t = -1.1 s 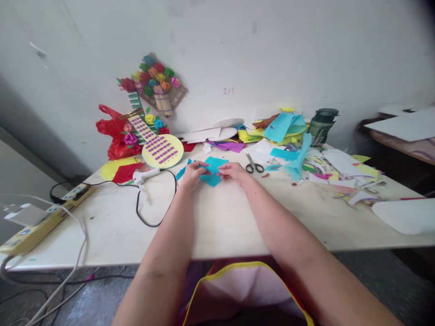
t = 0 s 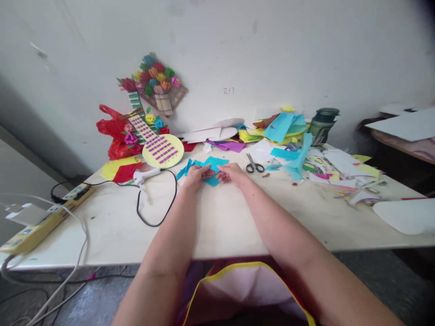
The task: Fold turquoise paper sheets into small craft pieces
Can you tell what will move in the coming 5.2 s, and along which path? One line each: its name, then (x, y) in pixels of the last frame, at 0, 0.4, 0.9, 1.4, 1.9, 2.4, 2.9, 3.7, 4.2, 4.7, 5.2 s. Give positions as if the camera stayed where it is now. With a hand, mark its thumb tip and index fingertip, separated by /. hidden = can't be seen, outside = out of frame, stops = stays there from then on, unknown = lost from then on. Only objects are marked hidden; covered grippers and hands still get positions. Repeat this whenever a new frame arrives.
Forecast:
left hand: (212, 165)/(210, 170) (212, 164)/(210, 169) (212, 164)/(206, 170) (213, 164)/(210, 170) (202, 157)/(205, 163) (202, 158)/(203, 162) (213, 164)/(206, 170) (211, 160)/(203, 168) (208, 160)/(202, 167) (215, 164)/(208, 170) (210, 159)/(207, 166)

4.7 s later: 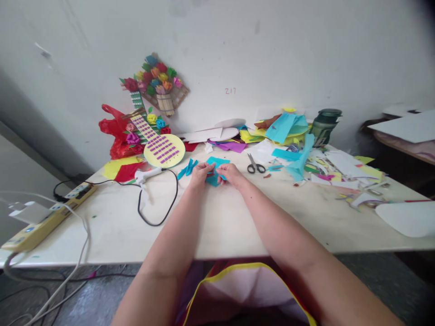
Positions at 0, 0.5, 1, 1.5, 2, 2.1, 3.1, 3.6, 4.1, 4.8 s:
narrow folded turquoise paper: (214, 169) (212, 167) (210, 165) (212, 159) (211, 159) (215, 162) (223, 167) (225, 165) (201, 149) (185, 162)
left hand: (216, 164)/(209, 170) (211, 159)/(208, 166) (203, 155)/(203, 163) (216, 161)/(211, 167) (213, 160)/(208, 166) (218, 164)/(212, 169) (224, 170)/(219, 174) (223, 169)/(218, 171) (197, 158)/(197, 162) (186, 166)/(183, 171)
right hand: (215, 170)/(218, 175) (214, 170)/(217, 175) (215, 168)/(217, 172) (212, 166)/(216, 172) (218, 166)/(218, 171) (219, 163)/(219, 168) (229, 156)/(231, 163) (231, 155)/(234, 162) (232, 155)/(231, 159) (227, 158)/(227, 162)

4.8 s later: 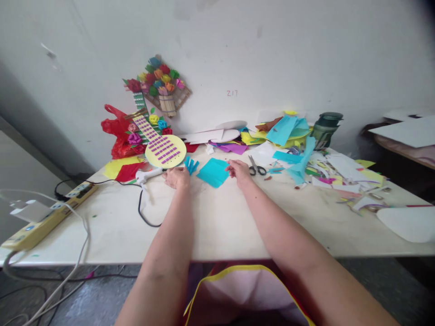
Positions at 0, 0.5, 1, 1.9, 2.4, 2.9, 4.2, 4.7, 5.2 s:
left hand: (187, 167)/(184, 171) (189, 162)/(190, 162) (207, 170)/(209, 170) (205, 170)/(206, 171) (197, 160)/(200, 163) (198, 157)/(204, 167) (206, 161)/(208, 162) (206, 161)/(207, 162) (208, 168)/(207, 166)
right hand: (229, 159)/(228, 163) (227, 162)/(228, 164) (233, 170)/(229, 168) (223, 179)/(217, 180) (224, 166)/(225, 167) (227, 162)/(231, 165) (226, 166)/(223, 158) (226, 163)/(224, 156) (227, 165)/(224, 162)

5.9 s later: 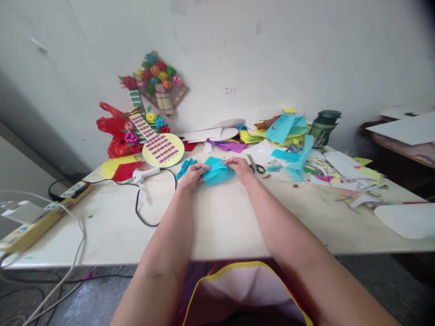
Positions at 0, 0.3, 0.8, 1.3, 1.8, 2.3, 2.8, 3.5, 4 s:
right hand: (228, 165)/(225, 165) (228, 166)/(225, 166) (227, 164)/(224, 163) (221, 167)/(223, 167) (221, 169)/(222, 167) (225, 169)/(220, 165) (226, 168)/(220, 168) (220, 169)/(219, 164) (219, 169)/(218, 166)

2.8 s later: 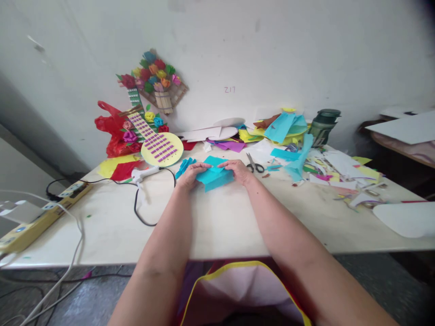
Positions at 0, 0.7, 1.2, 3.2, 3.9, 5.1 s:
left hand: (207, 170)/(209, 167) (204, 165)/(210, 164) (208, 166)/(205, 172) (205, 164)/(206, 168) (209, 166)/(206, 171) (202, 158)/(209, 170)

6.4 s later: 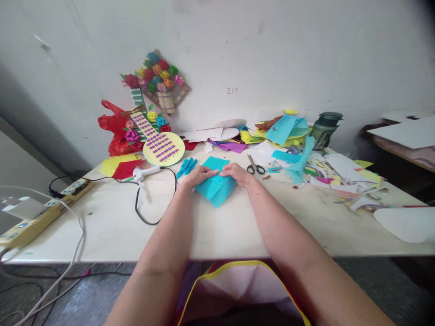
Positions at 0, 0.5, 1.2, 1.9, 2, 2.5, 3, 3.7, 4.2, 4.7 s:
turquoise paper sheet: (216, 188) (217, 190) (215, 175) (216, 178) stops
right hand: (219, 175)/(224, 175) (218, 177)/(222, 176) (216, 169)/(217, 166) (215, 174)/(216, 169) (215, 175)/(216, 170) (216, 166)/(217, 168) (219, 168)/(214, 164) (216, 166)/(219, 170) stops

